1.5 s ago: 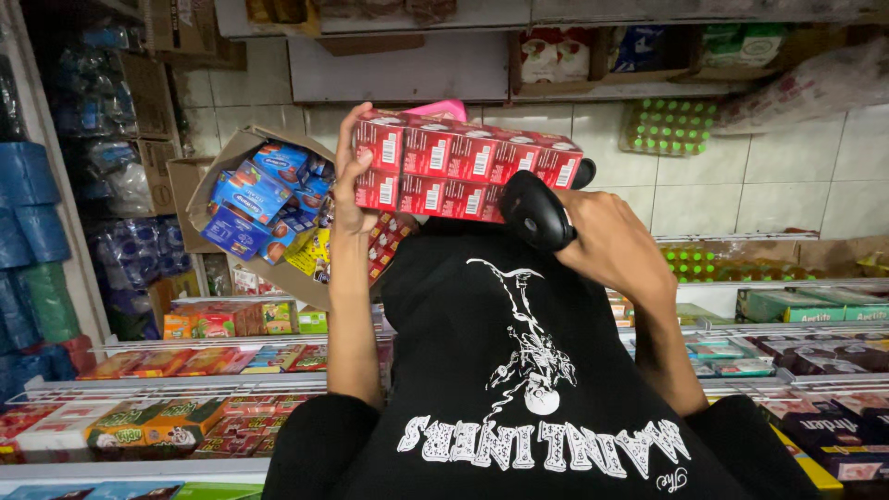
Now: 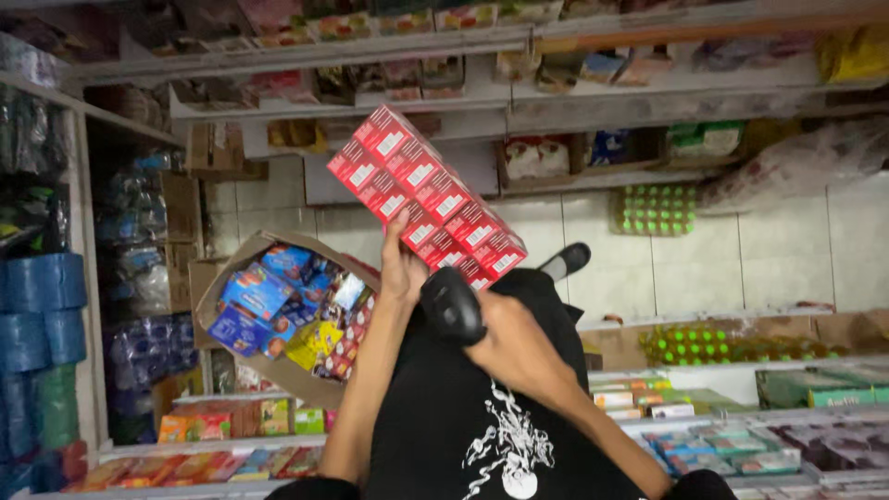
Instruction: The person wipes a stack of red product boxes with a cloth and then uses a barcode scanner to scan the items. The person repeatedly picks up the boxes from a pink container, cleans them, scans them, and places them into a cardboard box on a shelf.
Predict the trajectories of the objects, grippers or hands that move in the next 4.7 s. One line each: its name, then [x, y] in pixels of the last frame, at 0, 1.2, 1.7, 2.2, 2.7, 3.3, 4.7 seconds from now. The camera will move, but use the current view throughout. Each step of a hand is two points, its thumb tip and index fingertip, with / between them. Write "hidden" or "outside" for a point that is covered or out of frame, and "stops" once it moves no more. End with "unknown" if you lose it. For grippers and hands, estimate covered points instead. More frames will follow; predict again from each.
shrink-wrapped pack of red tea boxes: [425, 199] [415, 185] [416, 178] [417, 182] [423, 177] [453, 196] [767, 184]
black handheld barcode scanner: [451, 306] [523, 269] [486, 297] [531, 286] [527, 307] [617, 261] hidden
left hand: [401, 215]/[415, 196] [401, 212]/[395, 186] [402, 211]/[393, 185] [397, 208]/[400, 185] [405, 204]/[407, 182] [427, 229]/[435, 198] [515, 262]/[514, 165]
right hand: [465, 331]/[462, 310] [519, 292]/[534, 291] [492, 322]/[502, 311] [532, 305]/[546, 302] [528, 327]/[537, 321] [576, 273]/[585, 271] [722, 247]/[676, 192]

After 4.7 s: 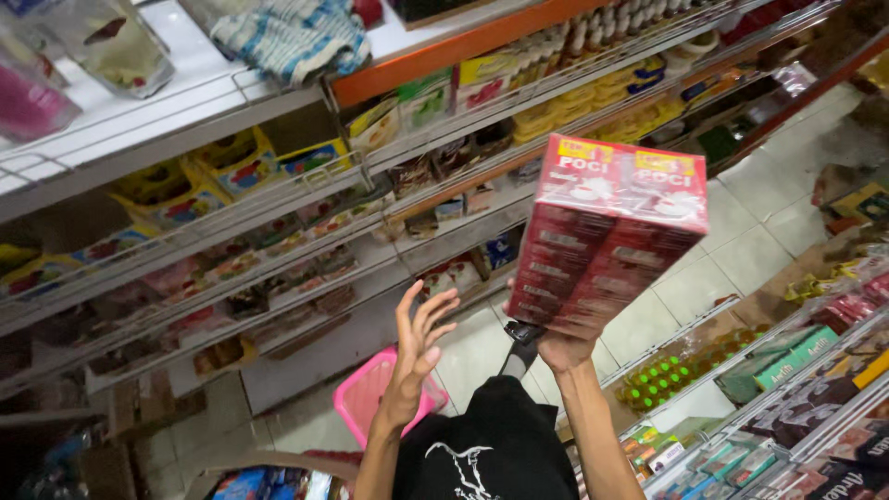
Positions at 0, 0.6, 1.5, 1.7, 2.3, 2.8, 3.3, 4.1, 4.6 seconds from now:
shrink-wrapped pack of red tea boxes: [607, 233] [406, 295] [376, 312] [370, 328] [352, 346] [335, 397] [373, 369] [631, 139] outside
black handheld barcode scanner: hidden [490, 374] [482, 384] [481, 399] [470, 424] [489, 435] [539, 399] [753, 273] outside
left hand: [438, 353]/[420, 281] [349, 329]/[395, 288] [337, 359]/[363, 311] [332, 371]/[373, 318] [303, 389]/[337, 334] [296, 433]/[330, 358] [303, 439]/[342, 347] [591, 179]/[629, 138] outside
right hand: [605, 287]/[554, 259] [429, 384]/[477, 316] [418, 411]/[457, 347] [415, 423]/[460, 354] [402, 442]/[446, 389] [423, 476]/[463, 387] [500, 354]/[491, 327] [660, 232]/[692, 196] [888, 23]/outside

